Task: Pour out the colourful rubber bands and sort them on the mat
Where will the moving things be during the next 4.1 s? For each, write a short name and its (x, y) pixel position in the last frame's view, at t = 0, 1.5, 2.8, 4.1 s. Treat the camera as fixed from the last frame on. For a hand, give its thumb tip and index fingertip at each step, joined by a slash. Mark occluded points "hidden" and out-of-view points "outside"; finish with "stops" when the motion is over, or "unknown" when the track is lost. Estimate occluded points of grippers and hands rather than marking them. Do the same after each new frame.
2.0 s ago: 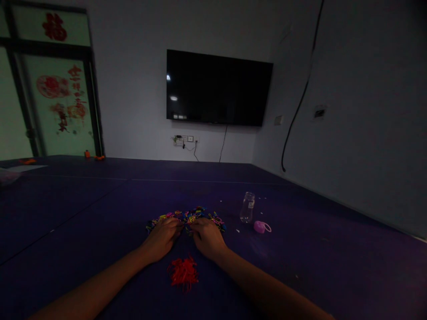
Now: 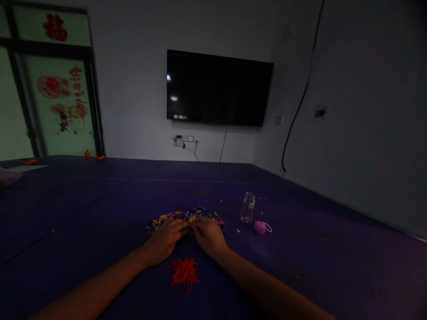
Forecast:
left hand: (179, 236)/(193, 233) (177, 230)/(182, 228) (165, 223)/(172, 218) (166, 223)/(169, 219)
right hand: (194, 227)/(189, 230) (193, 235)/(190, 237) (195, 228)/(195, 232) (190, 236)/(190, 240)

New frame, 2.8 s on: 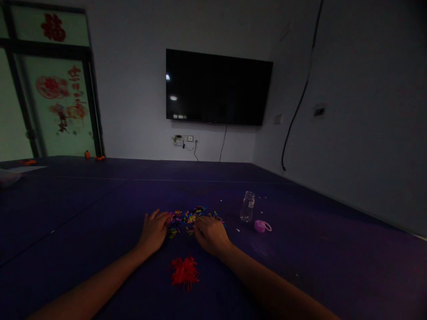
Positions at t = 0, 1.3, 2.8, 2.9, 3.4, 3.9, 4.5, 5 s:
left hand: (164, 222)/(172, 218) (166, 223)/(169, 219) (169, 223)/(175, 218) (168, 222)/(173, 217) (172, 221)/(172, 214) (177, 224)/(176, 221) stops
right hand: (195, 228)/(195, 232) (190, 236)/(190, 239) stops

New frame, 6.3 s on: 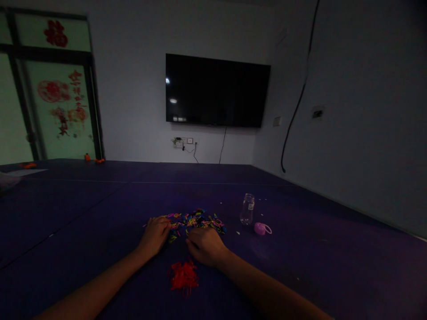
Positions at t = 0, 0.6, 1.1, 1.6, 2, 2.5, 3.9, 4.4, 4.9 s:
right hand: (189, 241)/(191, 247) (190, 237)/(184, 232) (187, 242)/(185, 240) (187, 240)/(188, 244) (188, 239)/(186, 240) (186, 265)/(191, 268) (189, 235)/(194, 245) (187, 238)/(191, 247) (186, 239)/(190, 247)

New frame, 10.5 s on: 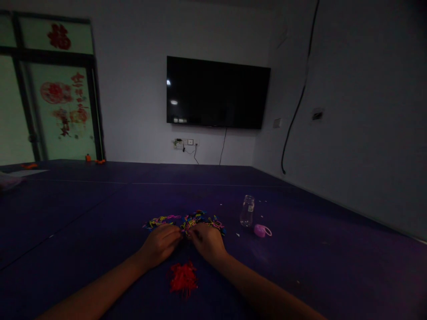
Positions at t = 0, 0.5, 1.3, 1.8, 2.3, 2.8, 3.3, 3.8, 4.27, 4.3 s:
left hand: (178, 238)/(182, 238) (181, 238)/(183, 238) (176, 232)/(178, 237) (178, 231)/(180, 235) (182, 239)/(181, 244) (179, 236)/(184, 236) (183, 243)/(191, 233) (181, 237)/(182, 227) stops
right hand: (190, 232)/(188, 235) (191, 230)/(187, 234) (187, 267)/(188, 267) (185, 245)/(189, 252) (189, 236)/(191, 244) (189, 234)/(187, 237) (197, 227)/(192, 223) (194, 218)/(199, 210) (189, 226)/(187, 218) (189, 227)/(186, 220)

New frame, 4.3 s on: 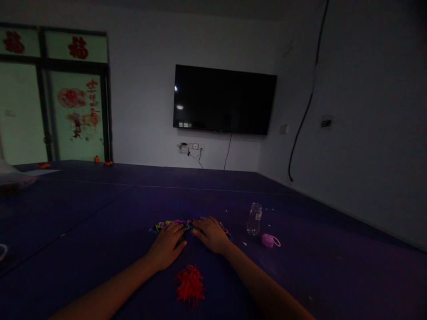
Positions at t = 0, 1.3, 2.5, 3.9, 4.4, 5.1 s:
left hand: (186, 243)/(188, 233) (186, 243)/(189, 235) (186, 241)/(186, 246) (185, 244)/(191, 244) stops
right hand: (194, 233)/(191, 225) (186, 240)/(186, 225) (201, 245)/(201, 251) (193, 250)/(188, 247) (200, 240)/(200, 242) (194, 247)/(188, 238)

